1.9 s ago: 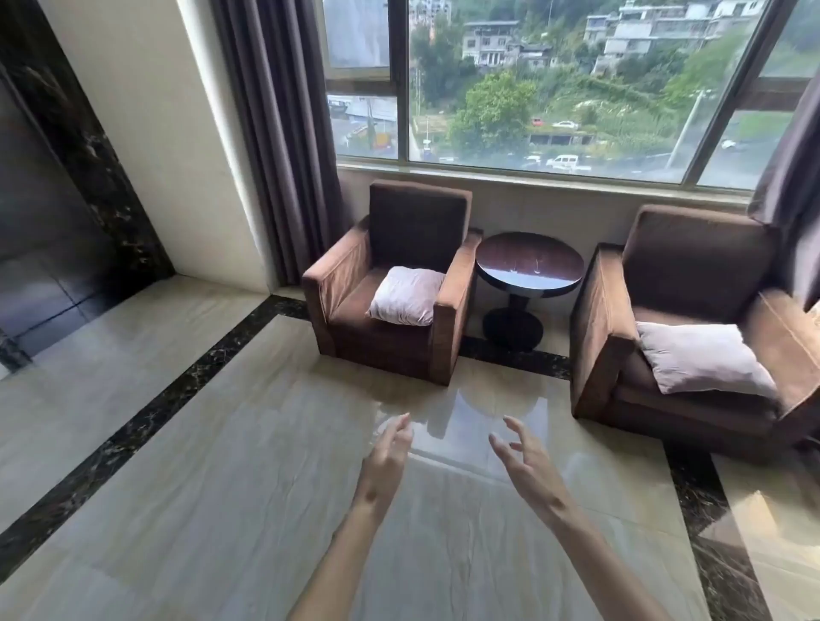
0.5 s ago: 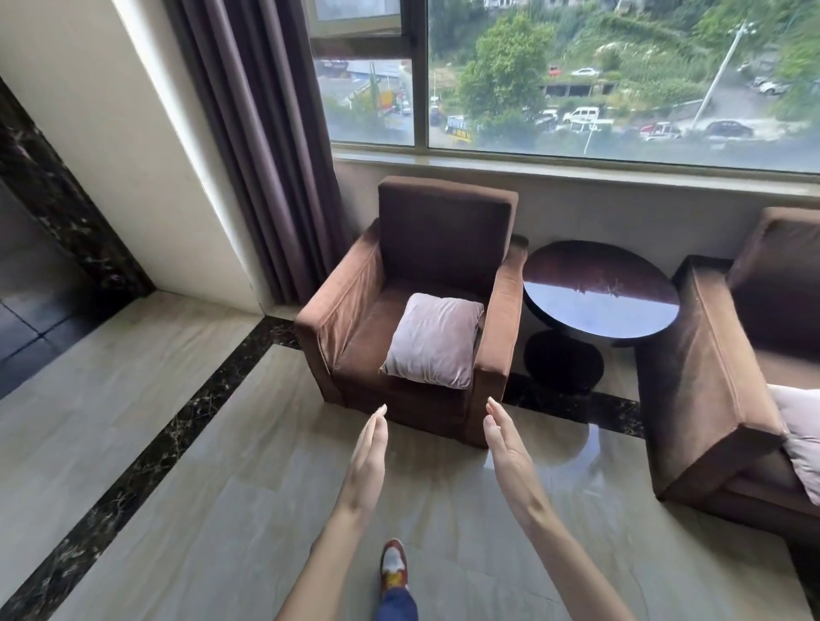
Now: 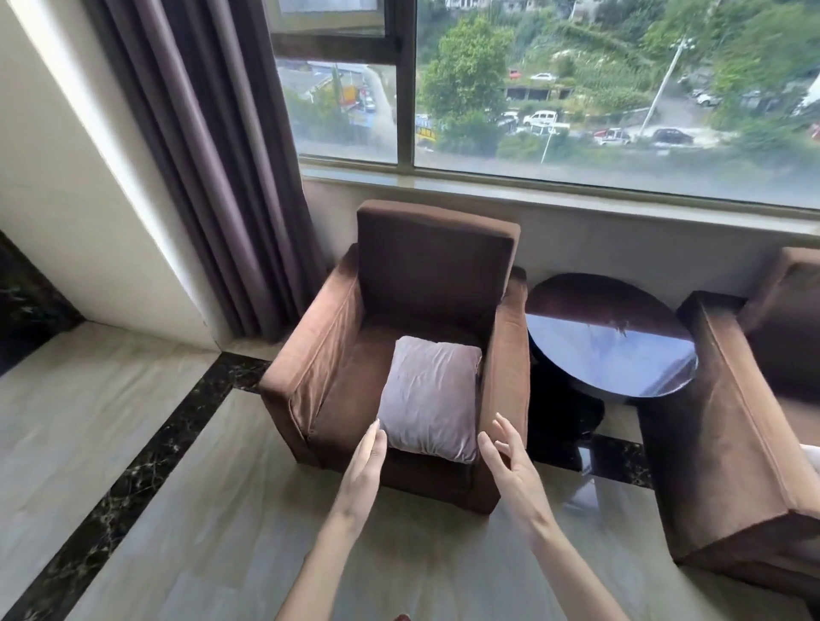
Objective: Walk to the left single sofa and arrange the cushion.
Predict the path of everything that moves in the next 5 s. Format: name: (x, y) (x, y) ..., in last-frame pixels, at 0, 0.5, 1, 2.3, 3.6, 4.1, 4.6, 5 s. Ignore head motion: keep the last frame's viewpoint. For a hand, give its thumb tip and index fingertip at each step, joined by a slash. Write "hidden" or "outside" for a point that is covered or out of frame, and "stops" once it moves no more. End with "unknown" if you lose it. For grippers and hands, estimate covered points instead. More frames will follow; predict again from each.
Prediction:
light gray velvet cushion: (432, 397) (432, 397) (432, 397) (428, 395) (413, 354) stops
left hand: (386, 433)/(381, 419) (387, 330)/(387, 331) (414, 312)/(411, 316) (435, 350)/(427, 349) (370, 337)/(369, 343) (404, 343)/(403, 331) (404, 346)/(404, 336) (396, 372)/(397, 362)
right hand: (482, 437)/(494, 413) (444, 335)/(464, 332) (454, 315)/(466, 341) (445, 396)/(448, 420) (442, 332)/(460, 332) (418, 346)/(425, 335) (418, 348)/(425, 338) (411, 373)/(417, 362)

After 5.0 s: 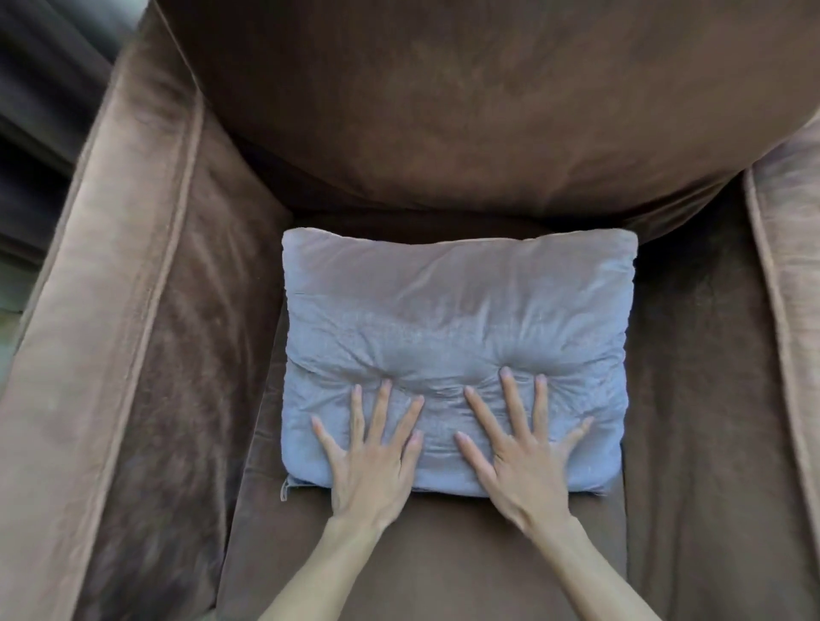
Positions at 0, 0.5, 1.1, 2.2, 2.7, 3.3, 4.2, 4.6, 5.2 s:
light gray velvet cushion: (455, 361) (455, 361) (455, 361) (454, 360) (471, 315) (477, 244) (481, 213) (477, 216) (472, 226)
left hand: (413, 436)/(410, 394) (342, 429)/(338, 389) (454, 315)/(454, 272) (336, 290)/(299, 290) (344, 286)/(325, 256) (310, 230)/(309, 207) (265, 117)/(264, 101) (316, 142)/(308, 69) (350, 113)/(347, 108)
right hand: (461, 440)/(470, 390) (543, 432)/(552, 387) (470, 310)/(462, 270) (561, 309)/(627, 272) (602, 330)/(631, 262) (618, 283)/(651, 216) (716, 133)/(730, 104) (682, 153)/(664, 103) (563, 114)/(564, 105)

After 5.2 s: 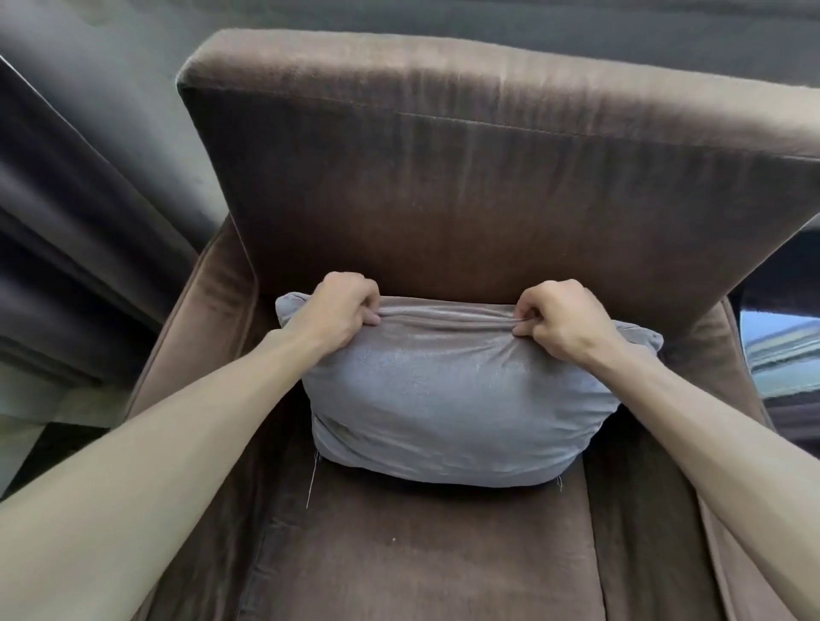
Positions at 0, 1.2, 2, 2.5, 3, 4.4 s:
light gray velvet cushion: (457, 394) (460, 386) (461, 382) (462, 380) (458, 382) (472, 368)
left hand: (369, 315)/(367, 316) (304, 433)/(300, 384) unknown
right hand: (519, 323)/(519, 318) (569, 475)/(576, 413) unknown

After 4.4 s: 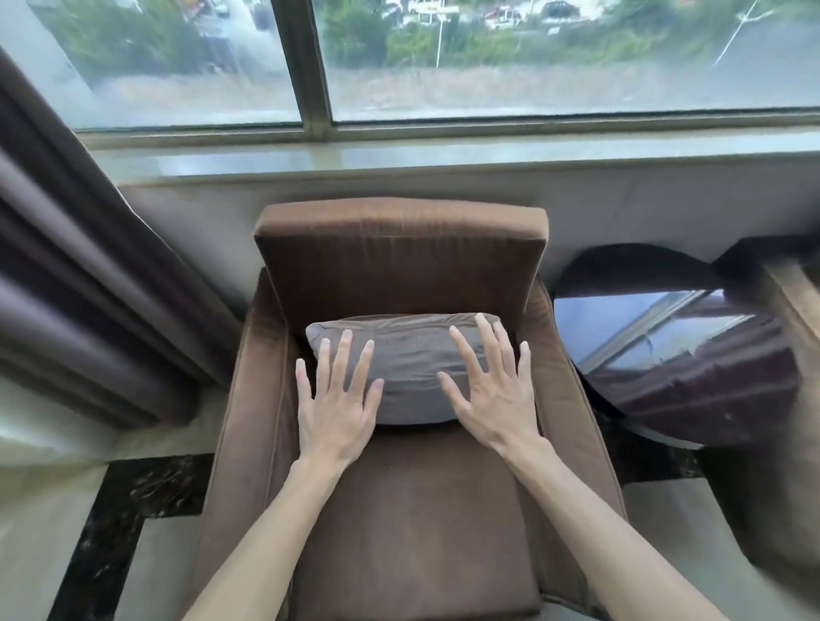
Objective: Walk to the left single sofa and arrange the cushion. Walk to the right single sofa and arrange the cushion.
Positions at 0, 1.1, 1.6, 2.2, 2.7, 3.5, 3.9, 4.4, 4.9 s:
left hand: (374, 386)/(363, 345) outside outside outside outside outside outside outside outside
right hand: (444, 377)/(457, 330) outside unknown

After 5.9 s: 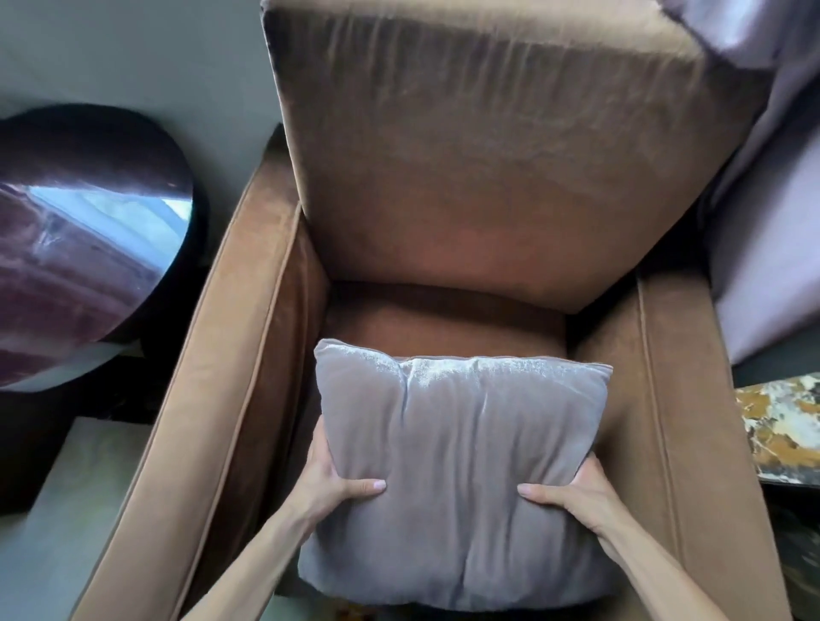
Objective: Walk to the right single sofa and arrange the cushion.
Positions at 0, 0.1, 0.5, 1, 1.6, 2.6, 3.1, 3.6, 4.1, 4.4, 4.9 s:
pinkish gray zippered cushion: (457, 478) (462, 431) (468, 296) (457, 293) (445, 280) (449, 288) (453, 288) (454, 296) (459, 291) stops
left hand: (390, 498)/(344, 407) (393, 449)/(345, 362) (390, 322)/(350, 258) (375, 308)/(336, 262) (406, 306)/(391, 205) (333, 209)/(325, 211) (317, 196)/(315, 191) (346, 289)/(313, 263) (429, 311)/(435, 325) (385, 280)/(387, 303) (422, 376)/(432, 317)
right hand: (517, 506)/(546, 453) (520, 464)/(551, 420) (504, 347)/(558, 308) (491, 330)/(549, 301) (460, 329)/(499, 225) (611, 241)/(571, 229) (613, 240)/(617, 229) (560, 331)/(603, 284) (457, 310)/(442, 332) (496, 292)/(485, 315) (458, 370)/(444, 327)

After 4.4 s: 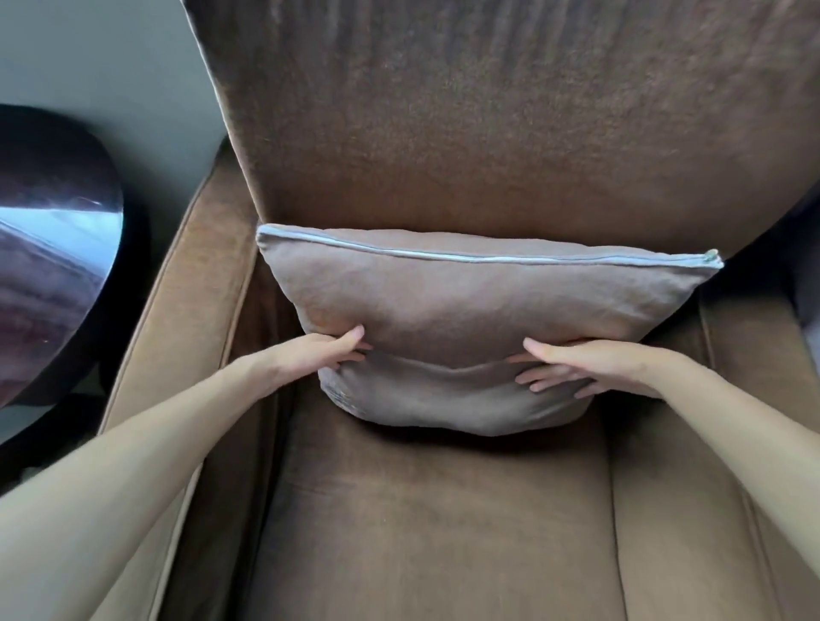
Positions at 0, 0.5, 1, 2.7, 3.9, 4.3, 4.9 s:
left hand: (370, 326)/(377, 351) (424, 444)/(435, 370) (392, 394)/(411, 337) (369, 412)/(341, 351) unknown
right hand: (523, 341)/(505, 366) (472, 435)/(451, 382) (517, 416)/(491, 347) (515, 414)/(562, 373) unknown

